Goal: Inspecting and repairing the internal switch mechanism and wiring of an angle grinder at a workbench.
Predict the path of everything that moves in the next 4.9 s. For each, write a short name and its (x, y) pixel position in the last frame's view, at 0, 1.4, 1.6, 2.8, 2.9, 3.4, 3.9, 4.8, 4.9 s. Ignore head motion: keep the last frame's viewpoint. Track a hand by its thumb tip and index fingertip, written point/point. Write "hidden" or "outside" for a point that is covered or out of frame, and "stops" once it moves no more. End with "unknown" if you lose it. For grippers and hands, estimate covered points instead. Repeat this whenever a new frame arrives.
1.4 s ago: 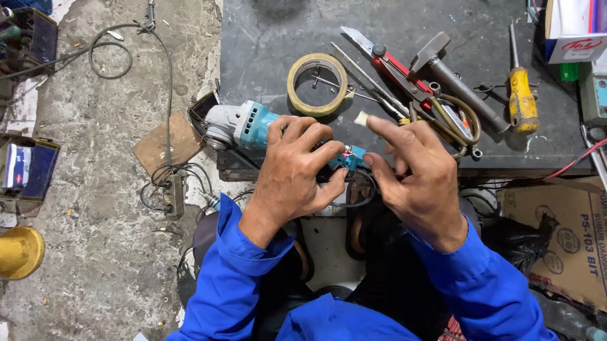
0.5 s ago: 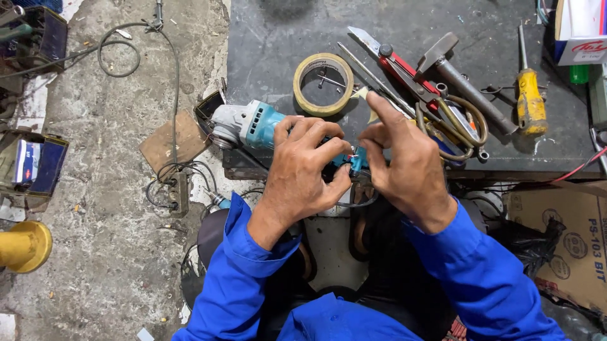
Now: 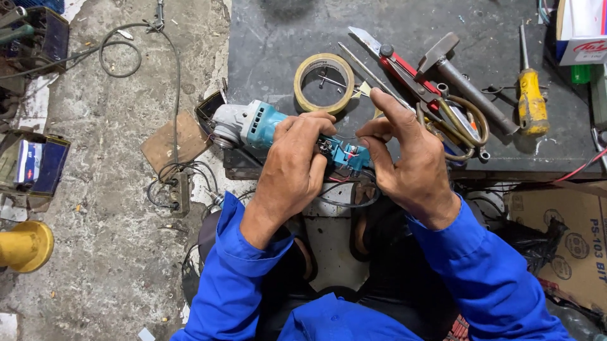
strip of masking tape: (366, 93) (383, 158) (377, 159) (365, 157) (371, 157) (367, 158) (357, 161) (359, 155) (360, 154)
left hand: (313, 156)/(333, 135) (353, 163)/(353, 145) (357, 161)/(355, 149) (353, 153)/(350, 152) (352, 153)/(350, 153) (350, 161)/(351, 155) (346, 167)/(350, 154) (348, 156)/(352, 153) (349, 154)/(352, 153)
right hand: (368, 137)/(378, 93) (375, 155)/(373, 145) (367, 156)/(366, 148) (367, 161)/(372, 153) (371, 159)/(378, 135) (372, 161)/(376, 158) (359, 162)/(362, 153) (359, 157)/(361, 153) (359, 157)/(363, 152)

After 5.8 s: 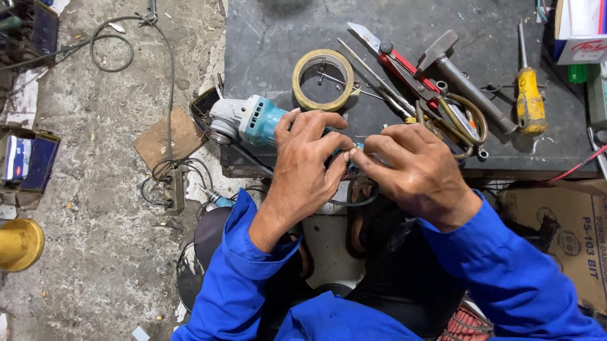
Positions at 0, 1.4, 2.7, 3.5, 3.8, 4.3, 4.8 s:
left hand: (348, 152)/(351, 152) (347, 159)/(343, 153) (342, 155)/(353, 124) (342, 163)/(347, 147) (341, 164)/(349, 151) (344, 158)/(346, 157) (348, 157)/(351, 128)
right hand: (364, 153)/(363, 157) (375, 142)/(366, 117) (377, 146)/(362, 106) (361, 138)/(345, 121) (365, 133)/(345, 125) (356, 139)/(358, 102) (361, 142)/(357, 105)

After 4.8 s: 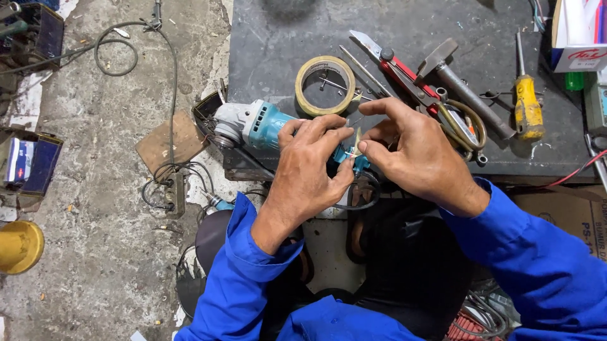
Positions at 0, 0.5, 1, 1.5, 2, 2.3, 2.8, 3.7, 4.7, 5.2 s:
strip of masking tape: (357, 144) (350, 142) (348, 148) (354, 160) (357, 157) (358, 156) (356, 147) (355, 147) (361, 163) (357, 163)
left hand: (350, 160)/(353, 132) (348, 162)/(350, 130) (346, 163)/(344, 146) (346, 165)/(349, 158) (346, 163)/(349, 160) (347, 163)/(348, 161) (349, 155)/(351, 155) (349, 165)/(349, 152) (348, 162)/(350, 157) (347, 163)/(347, 160)
right hand: (363, 145)/(359, 109) (357, 147)/(356, 102) (359, 154)/(351, 108) (364, 162)/(362, 128) (364, 163)/(359, 127) (362, 160)/(358, 125) (359, 159)/(358, 131) (357, 154)/(352, 133) (366, 157)/(363, 161) (357, 150)/(364, 169)

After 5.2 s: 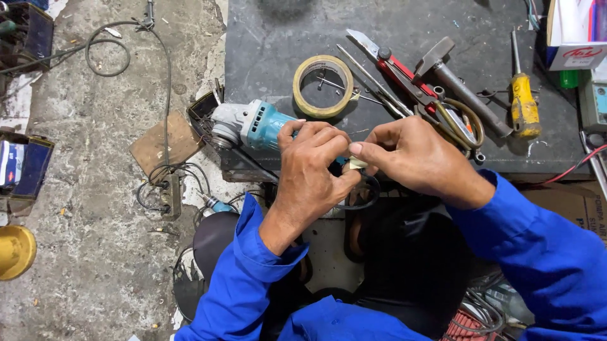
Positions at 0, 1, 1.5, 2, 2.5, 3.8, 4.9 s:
strip of masking tape: (357, 163) (355, 154) (353, 156) (355, 157) (358, 148) (359, 145) (356, 152)
right hand: (357, 150)/(364, 169) (359, 146)/(364, 148) (360, 148)/(364, 151) (361, 150)/(373, 156) (369, 130)/(358, 129) (362, 156)/(360, 156) (362, 152)/(365, 155)

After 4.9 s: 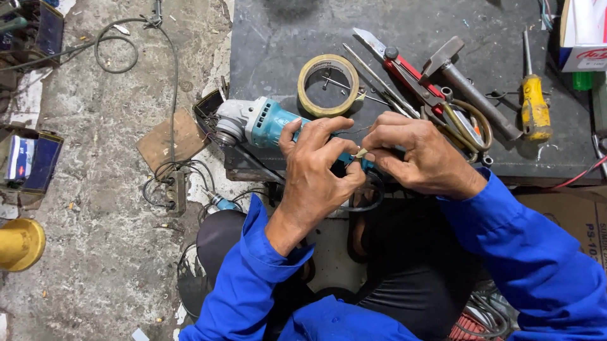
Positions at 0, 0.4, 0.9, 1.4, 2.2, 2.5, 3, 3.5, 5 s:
right hand: (366, 154)/(369, 156) (368, 156)/(370, 152) (368, 155)/(366, 157) (378, 142)/(374, 134) (357, 157)/(370, 169) (355, 158)/(370, 168) (364, 161)/(373, 160) (371, 154)/(373, 149) (364, 147)/(371, 173)

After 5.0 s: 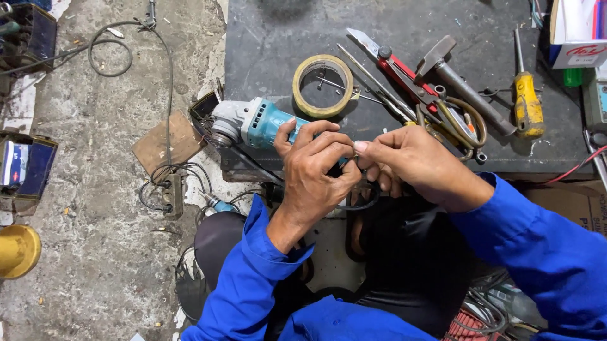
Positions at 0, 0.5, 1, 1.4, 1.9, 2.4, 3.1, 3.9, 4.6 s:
right hand: (359, 146)/(367, 171) (357, 156)/(365, 168) (356, 154)/(357, 153) (357, 157)/(354, 152) (361, 154)/(354, 150) (365, 149)/(359, 153) (370, 139)/(381, 165) (364, 152)/(372, 155) (368, 159)/(379, 156)

